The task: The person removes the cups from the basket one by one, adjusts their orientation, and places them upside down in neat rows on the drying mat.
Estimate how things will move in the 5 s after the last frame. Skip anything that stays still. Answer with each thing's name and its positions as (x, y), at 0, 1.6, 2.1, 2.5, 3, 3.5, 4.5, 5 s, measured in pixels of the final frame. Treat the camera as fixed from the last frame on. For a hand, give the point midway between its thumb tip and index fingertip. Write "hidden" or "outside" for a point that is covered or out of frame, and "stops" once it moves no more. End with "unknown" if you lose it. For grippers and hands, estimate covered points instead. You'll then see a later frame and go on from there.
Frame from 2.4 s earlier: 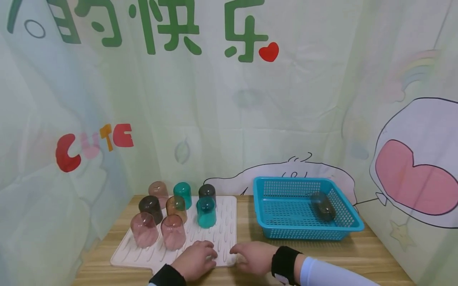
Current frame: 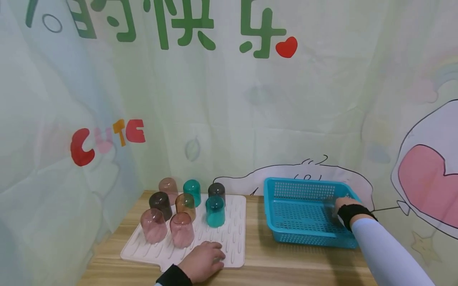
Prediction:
translucent amber cup: (336, 211) hidden (319, 204) (310, 201) (293, 203) (275, 215) (253, 239) (253, 243)
left hand: (216, 260) (217, 260) (217, 260) (217, 260) (216, 259) (216, 245) (247, 238) (250, 243)

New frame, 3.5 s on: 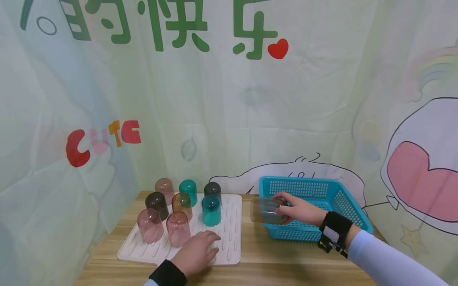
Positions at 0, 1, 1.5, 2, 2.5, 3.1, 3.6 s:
translucent amber cup: (268, 211) (247, 234) (247, 238) (241, 236) (217, 228) (210, 227) hidden
left hand: (212, 242) (242, 235) (245, 240) (236, 236) (210, 223) (202, 221) unknown
right hand: (264, 205) (239, 225) (238, 229) (234, 228) (235, 241) (233, 265) unknown

